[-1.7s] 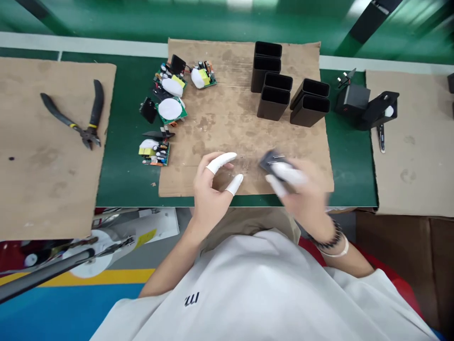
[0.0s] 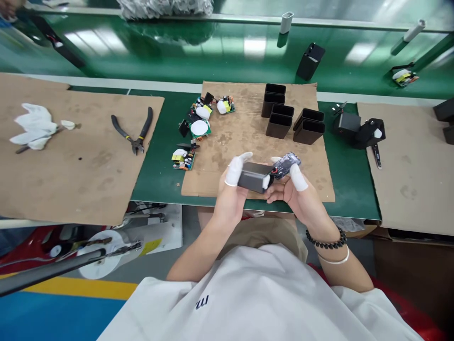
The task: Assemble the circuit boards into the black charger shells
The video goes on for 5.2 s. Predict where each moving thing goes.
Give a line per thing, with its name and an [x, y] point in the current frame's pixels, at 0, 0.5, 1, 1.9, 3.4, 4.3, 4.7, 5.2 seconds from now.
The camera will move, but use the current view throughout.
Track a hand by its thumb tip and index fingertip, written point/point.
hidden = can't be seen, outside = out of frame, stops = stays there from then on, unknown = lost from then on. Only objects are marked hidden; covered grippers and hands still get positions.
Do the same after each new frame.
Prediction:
black charger shell with circuit board: [255, 177] [258, 141] [329, 62] [224, 63] stops
black charger shell: [278, 126] [278, 126] [278, 126] [278, 126] [274, 176] stops
green circuit board with black plug cap: [404, 77] [404, 77] [404, 77] [383, 137] [311, 195] [301, 189] [304, 188] [306, 184]
left hand: [239, 152]/[251, 155] [253, 159]/[269, 169] [261, 198]/[271, 195] [268, 149]/[277, 133] [281, 190]/[289, 156] [276, 189]/[294, 160] [282, 187]/[293, 158] [289, 190]/[292, 160]
right hand: [286, 165]/[271, 160] [270, 140]/[274, 103] [325, 74]/[342, 53] [383, 140]/[362, 131] [289, 202]/[332, 170] [290, 204]/[328, 168] [290, 205]/[322, 167] [292, 197]/[325, 167]

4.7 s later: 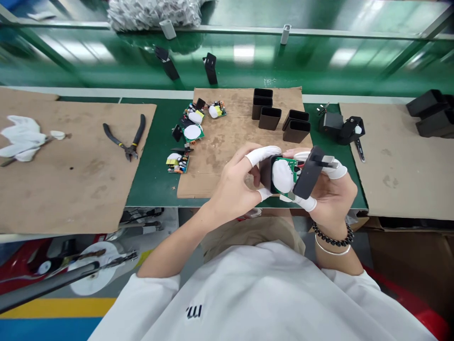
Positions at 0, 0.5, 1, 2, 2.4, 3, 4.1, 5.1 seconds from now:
black charger shell: [267, 173] [267, 173] [268, 174] [265, 177] [268, 185] [269, 174] [262, 169] [266, 173]
green circuit board with black plug cap: [284, 175] [280, 174] [282, 175] [278, 178] [274, 184] [273, 169] hidden hidden
left hand: [273, 182]/[280, 154] [279, 184]/[279, 156] [278, 188]/[281, 158] [274, 192]/[275, 163] [277, 199]/[269, 170] [260, 183]/[264, 162] [260, 181]/[259, 156] [267, 181]/[268, 156]
right hand: [279, 197]/[303, 158] [281, 190]/[305, 158] [280, 192]/[304, 159] [275, 192]/[283, 159] [284, 173]/[288, 148] [276, 170]/[272, 158] [265, 171]/[264, 164] [267, 183]/[265, 171]

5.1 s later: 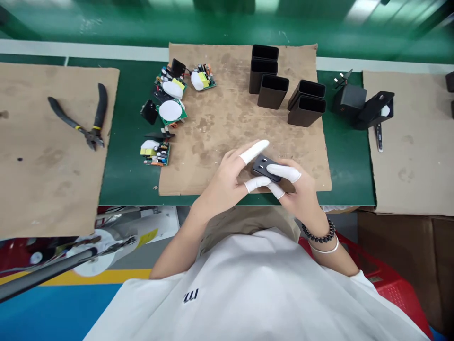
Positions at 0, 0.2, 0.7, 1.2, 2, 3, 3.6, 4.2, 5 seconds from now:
black charger shell: [265, 169] [274, 176] [280, 180] [293, 180] [294, 206] [247, 183] outside outside outside
green circuit board with black plug cap: hidden hidden hidden hidden hidden [256, 168] [258, 12] hidden hidden
black charger shell: [265, 52] [265, 52] [265, 52] [265, 52] [265, 52] [265, 52] [263, 58] [262, 63] [210, 157]
left hand: [267, 180]/[268, 148] [271, 171]/[278, 160] [272, 171]/[275, 160] [231, 172]/[222, 143] [294, 191]/[270, 159] [223, 148]/[253, 171] [246, 192]/[245, 162] [247, 185]/[250, 177] [221, 175]/[197, 146]
right hand: [266, 181]/[264, 167] [265, 182]/[271, 158] [267, 182]/[267, 168] [282, 179]/[278, 170] [284, 170]/[263, 174] [274, 158]/[274, 162] [266, 52]/[269, 32] [274, 41]/[263, 38] [207, 84]/[200, 78]

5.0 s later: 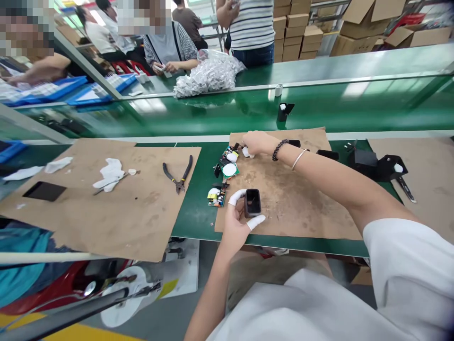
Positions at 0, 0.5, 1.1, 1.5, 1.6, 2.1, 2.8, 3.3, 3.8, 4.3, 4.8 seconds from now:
black charger shell: [253, 202] [252, 202] [269, 210] [277, 217] [278, 218] [277, 219] [278, 215] [277, 211] [282, 224] [287, 224] [283, 216]
green circuit board with black plug cap: [247, 152] [269, 169] [299, 224] [308, 227] [311, 230] [304, 229] [294, 221] [290, 212] [306, 233] [298, 226] [300, 219]
left hand: [265, 216]/[246, 193] [267, 217]/[245, 193] [282, 221]/[265, 196] [291, 227]/[279, 201] [291, 227]/[280, 202] [296, 228]/[282, 204] [300, 226]/[278, 198] [296, 221]/[277, 198] [282, 232]/[285, 207] [308, 250]/[287, 211] [295, 228]/[283, 204]
right hand: [252, 153]/[248, 149] [270, 179]/[264, 171] [300, 255]/[296, 208] [304, 254]/[298, 208] [306, 255]/[298, 206] [303, 247]/[297, 206] [289, 233]/[289, 202] [289, 222]/[286, 200] [291, 257]/[286, 212] [298, 251]/[293, 197] [317, 220]/[312, 198]

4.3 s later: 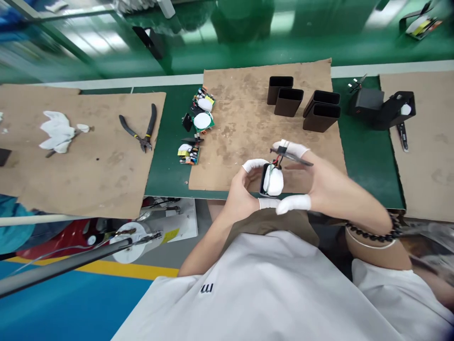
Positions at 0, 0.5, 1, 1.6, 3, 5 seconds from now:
black charger shell: [265, 179] [258, 171] [263, 169] [274, 158] [304, 167] hidden
green circuit board with black plug cap: [273, 179] [277, 171] [279, 166] hidden hidden hidden
green circuit board with black plug cap: [422, 27] [422, 27] [422, 27] [422, 27] [422, 27] [250, 7]
left hand: [283, 202]/[266, 165] [274, 182]/[262, 157] [269, 179]/[267, 158] [275, 177]/[269, 157] [304, 183]/[279, 153] unknown
right hand: [269, 203]/[270, 146] [293, 170]/[291, 143] [279, 169]/[287, 149] [283, 170]/[288, 159] [289, 169]/[282, 167] outside

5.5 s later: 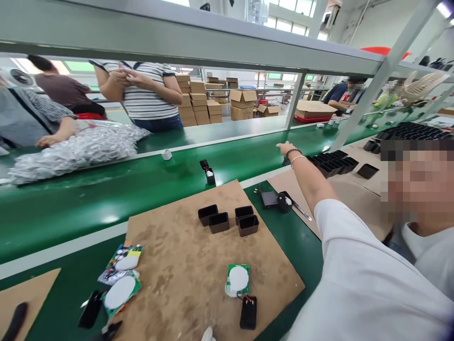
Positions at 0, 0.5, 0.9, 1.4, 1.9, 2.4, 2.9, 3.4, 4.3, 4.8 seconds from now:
green circuit board with black plug cap: [278, 154] [265, 149] [275, 261] [280, 259] [277, 256] [274, 254] [272, 247] [244, 296] outside outside
black charger shell: [219, 223] [219, 223] [219, 223] [220, 239] [190, 299] [199, 291] [204, 277] [205, 289] [214, 331] [212, 328]
right hand: [265, 152]/[267, 147] [264, 155]/[262, 149] [287, 250]/[271, 242] [290, 249]/[279, 246] unknown

